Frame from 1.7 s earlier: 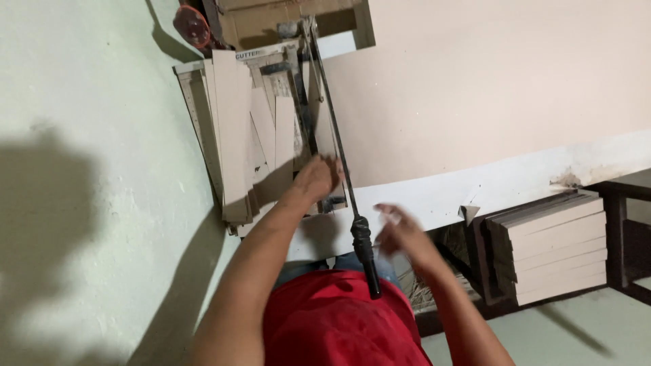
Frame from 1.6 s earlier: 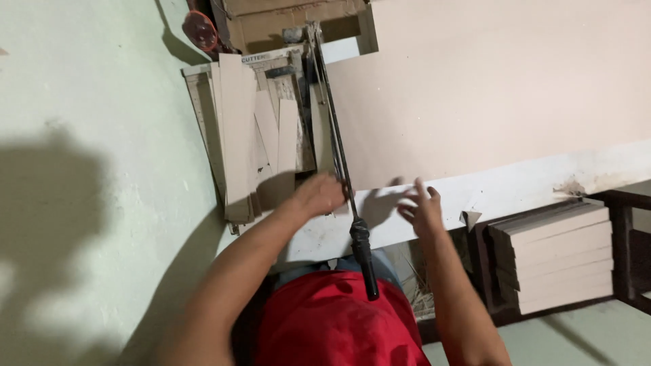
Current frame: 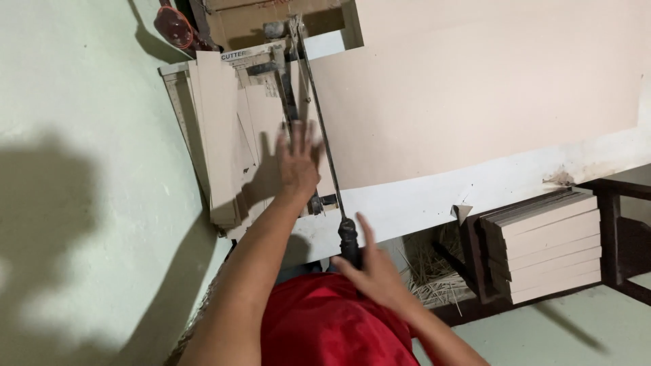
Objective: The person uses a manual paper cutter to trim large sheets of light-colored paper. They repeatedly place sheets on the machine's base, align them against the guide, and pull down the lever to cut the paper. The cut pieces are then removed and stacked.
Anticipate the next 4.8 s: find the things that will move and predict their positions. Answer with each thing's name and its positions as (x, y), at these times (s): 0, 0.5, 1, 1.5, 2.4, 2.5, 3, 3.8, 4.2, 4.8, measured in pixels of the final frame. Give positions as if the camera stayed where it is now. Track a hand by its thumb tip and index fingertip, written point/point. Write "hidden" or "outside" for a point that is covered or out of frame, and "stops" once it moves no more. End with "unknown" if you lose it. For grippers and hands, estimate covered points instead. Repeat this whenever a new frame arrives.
paper cutter lever with black handle: (333, 168) (335, 172) (335, 172) (324, 155) (333, 174) (333, 174) (333, 174) (332, 171) (328, 150) (334, 173)
large beige paper sheet: (478, 102) (489, 103) (464, 99) (471, 101) (471, 101) (474, 101) (467, 116) (456, 99) (456, 99) (469, 104)
black cutter clamp bar: (293, 117) (299, 129) (295, 125) (292, 123) (294, 129) (294, 129) (296, 129) (293, 122) (295, 123) (296, 127)
beige paper strip: (310, 117) (267, 142) (261, 133) hidden hidden hidden hidden hidden hidden hidden
beige paper strip: hidden hidden hidden (308, 123) (305, 140) (275, 140) (260, 127) (260, 127) (260, 127) hidden
beige paper strip: hidden hidden hidden hidden hidden hidden hidden hidden (311, 121) (258, 140)
left hand: (320, 178)/(321, 137) (297, 198)/(300, 196) (323, 175)/(307, 131) (318, 179)/(306, 129) (319, 175)/(316, 186) (303, 196)/(299, 207) (307, 170)/(308, 154) (314, 177)/(301, 133) (320, 179)/(308, 128) (289, 205)/(291, 198)
right hand: (336, 253)/(354, 215) (424, 176)/(427, 187) (386, 174)/(383, 187) (340, 239)/(347, 208) (400, 187)/(396, 192) (419, 171)/(414, 185) (396, 183)/(398, 189) (336, 238)/(354, 197) (336, 240)/(347, 210) (412, 173)/(413, 184)

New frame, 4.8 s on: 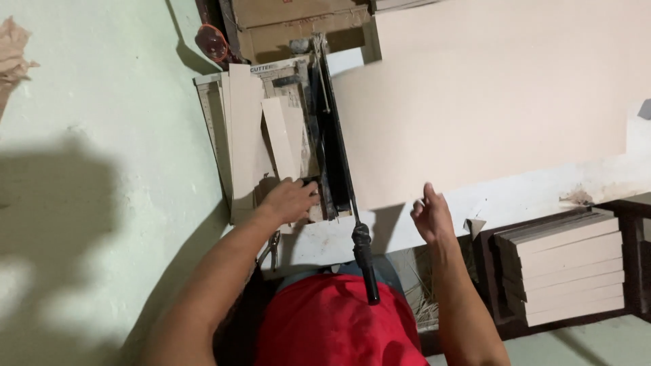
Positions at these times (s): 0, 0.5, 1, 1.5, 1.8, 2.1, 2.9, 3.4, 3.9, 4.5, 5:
paper cutter lever with black handle: (351, 183) (351, 183) (342, 157) (350, 182) (350, 182) (350, 182) (351, 179) (349, 178) (350, 180) (350, 180) (347, 159)
large beige paper sheet: (483, 120) (460, 121) (473, 120) (473, 120) (482, 120) (470, 140) (464, 121) (464, 121) (466, 125) (458, 123) (458, 123)
beige paper strip: hidden hidden (327, 130) (328, 138) (288, 146) (294, 131) (294, 131) (294, 131) hidden hidden hidden
beige paper strip: hidden hidden hidden hidden hidden hidden hidden (329, 129) (292, 138) (291, 127) (291, 127)
left hand: (306, 210)/(308, 204) (336, 181)/(327, 138) (332, 182)/(325, 137) (334, 168)/(342, 167) (314, 210)/(316, 206) (309, 177)/(302, 148) (329, 174)/(324, 138) (336, 177)/(338, 141) (308, 194)/(312, 195) (334, 178)/(322, 143) (336, 182)/(329, 135)
right hand: (426, 185)/(427, 196) (392, 188)/(389, 199) (352, 244)/(361, 217) (378, 230)/(371, 215) (431, 182)/(432, 190) (422, 194)/(426, 203) (350, 236)/(366, 203) (346, 255)/(368, 216) (427, 181)/(430, 192) (378, 203)/(380, 205) (350, 242)/(361, 218)

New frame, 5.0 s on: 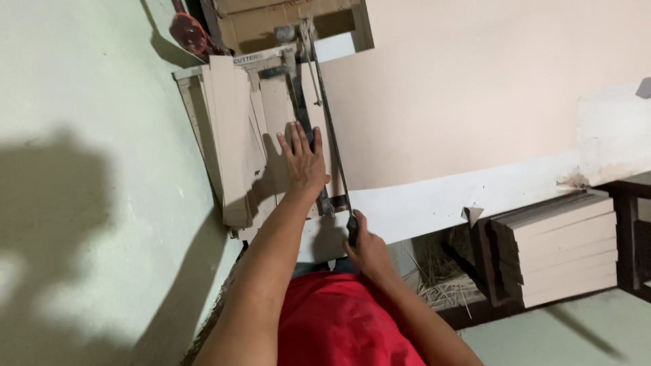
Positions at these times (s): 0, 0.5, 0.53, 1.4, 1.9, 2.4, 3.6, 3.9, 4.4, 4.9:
paper cutter lever with black handle: (338, 153) (346, 176) (346, 176) (346, 176) (336, 153) (346, 176) (339, 150) (342, 177) stops
large beige paper sheet: (455, 112) (455, 112) (457, 113) (440, 110) (440, 110) (446, 111) (433, 116) (433, 116) (440, 117) (558, 177)
beige paper strip: (319, 124) (293, 139) (286, 136) (275, 120) (275, 120) hidden hidden hidden hidden hidden
beige paper strip: hidden hidden hidden hidden (317, 123) (291, 139) (275, 126) (275, 126) hidden hidden
beige paper strip: hidden hidden hidden hidden hidden hidden (321, 124) (316, 134) (275, 138) (271, 132)
left hand: (328, 177)/(318, 128) (318, 191)/(317, 192) (311, 191)/(311, 192) (342, 170)/(314, 125) (332, 177)/(317, 126) (324, 195)/(317, 203) (328, 176)/(316, 125) (313, 152)/(319, 155) (307, 184)/(305, 169) (279, 151)/(258, 128)
right hand: (344, 238)/(355, 213) (419, 171)/(425, 180) (423, 170)/(425, 179) (368, 209)/(373, 200) (350, 243)/(360, 210) (417, 168)/(418, 177) (353, 237)/(359, 207) (378, 238)/(375, 208) (471, 176)/(476, 184) outside

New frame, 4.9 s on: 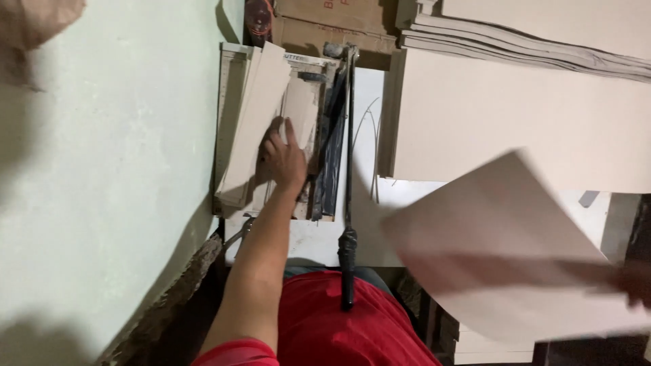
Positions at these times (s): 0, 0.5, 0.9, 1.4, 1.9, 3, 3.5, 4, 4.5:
paper cutter lever with black handle: (349, 185) (349, 185) (349, 185) (349, 185) (349, 185) (349, 185) (349, 185) (349, 185) (343, 166)
large beige paper sheet: (514, 249) (465, 172) (454, 176) (428, 164) (435, 156) (435, 156) (425, 168) (423, 156) (423, 156)
beige paper strip: hidden hidden hidden hidden hidden (341, 146) (299, 131) (295, 122) (295, 122)
left hand: (296, 147)/(287, 120) (313, 176)/(297, 146) (312, 203)/(305, 175) (326, 188)/(327, 164) (328, 185)/(331, 142) (338, 175)/(336, 162) (309, 186)/(319, 177) (329, 189)/(330, 141) (328, 188)/(333, 140)
right hand: (642, 203)/(626, 208) (493, 197)/(486, 203) (417, 221)/(416, 231) (381, 210)/(377, 218) (368, 203)/(364, 215) (365, 247)/(370, 227) (396, 215)/(395, 223) (368, 214)/(368, 218) (331, 254)/(344, 226)

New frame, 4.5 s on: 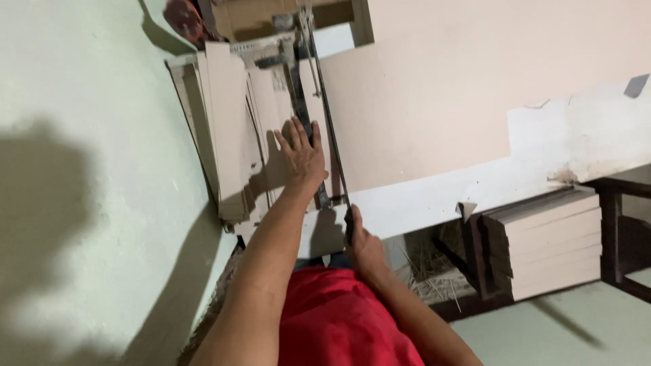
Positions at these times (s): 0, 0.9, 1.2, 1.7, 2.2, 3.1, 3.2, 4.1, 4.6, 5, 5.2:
paper cutter lever with black handle: (335, 145) (344, 169) (344, 169) (338, 159) (343, 169) (343, 169) (343, 169) (343, 169) (343, 169) (344, 168) (334, 148)
large beige paper sheet: (417, 112) (419, 123) (406, 108) (403, 110) (403, 110) (403, 110) (403, 110) (403, 110) (389, 107) stops
beige paper strip: (318, 120) (283, 134) (277, 121) (277, 121) (277, 121) hidden hidden hidden hidden hidden hidden
beige paper strip: hidden hidden hidden hidden (320, 126) (270, 116) (270, 116) hidden hidden hidden hidden
beige paper strip: hidden hidden hidden hidden hidden hidden hidden (301, 136) (274, 113) stops
left hand: (326, 174)/(314, 122) (303, 185)/(307, 179) (331, 170)/(314, 140) (326, 178)/(313, 124) (314, 152)/(323, 148) (325, 170)/(312, 125) (324, 171)/(312, 124) (325, 179)/(322, 187) (327, 167)/(315, 131) (323, 170)/(312, 126) (323, 171)/(314, 122)
right hand: (349, 237)/(354, 206) (410, 179)/(412, 188) (389, 170)/(385, 178) (342, 247)/(357, 210) (378, 229)/(378, 205) (376, 177)/(373, 191) (357, 223)/(368, 193) (400, 177)/(403, 182) (388, 172)/(387, 178) (344, 230)/(360, 200) (347, 236)/(354, 206)

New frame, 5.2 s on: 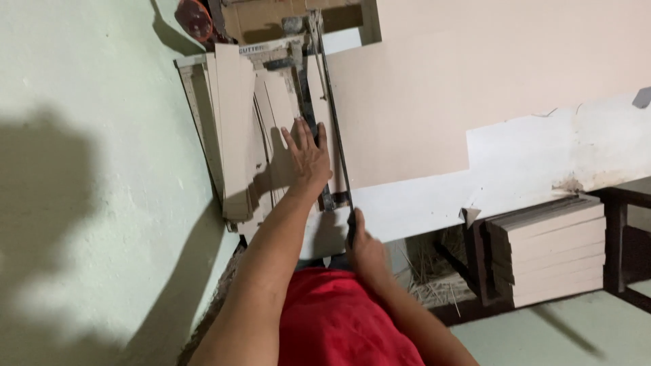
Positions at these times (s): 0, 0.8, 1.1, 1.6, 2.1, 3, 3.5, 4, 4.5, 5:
paper cutter lever with black handle: (340, 149) (349, 170) (349, 170) (345, 168) (348, 169) (348, 169) (342, 152) (348, 170) stops
large beige paper sheet: (399, 110) (398, 115) (385, 111) (385, 106) (385, 106) (374, 114) (380, 113) (380, 113) (383, 132) (363, 113)
beige paper strip: (324, 120) (283, 131) (277, 115) (277, 115) hidden hidden hidden hidden hidden hidden
beige paper strip: hidden hidden hidden hidden hidden hidden (325, 119) (325, 131) (278, 134) (275, 129)
left hand: (328, 172)/(320, 123) (319, 187)/(318, 186) (317, 161)/(323, 137) (323, 168)/(313, 133) (327, 159)/(334, 134) (333, 167)/(316, 127) (328, 169)/(319, 123) (324, 153)/(326, 157) (311, 176)/(318, 158) (323, 163)/(317, 125)
right hand: (350, 237)/(359, 207) (420, 172)/(420, 183) (393, 174)/(391, 179) (337, 249)/(362, 202) (357, 245)/(369, 210) (388, 177)/(385, 185) (351, 240)/(362, 212) (374, 215)/(371, 214) (391, 194)/(392, 198) (367, 197)/(365, 200)

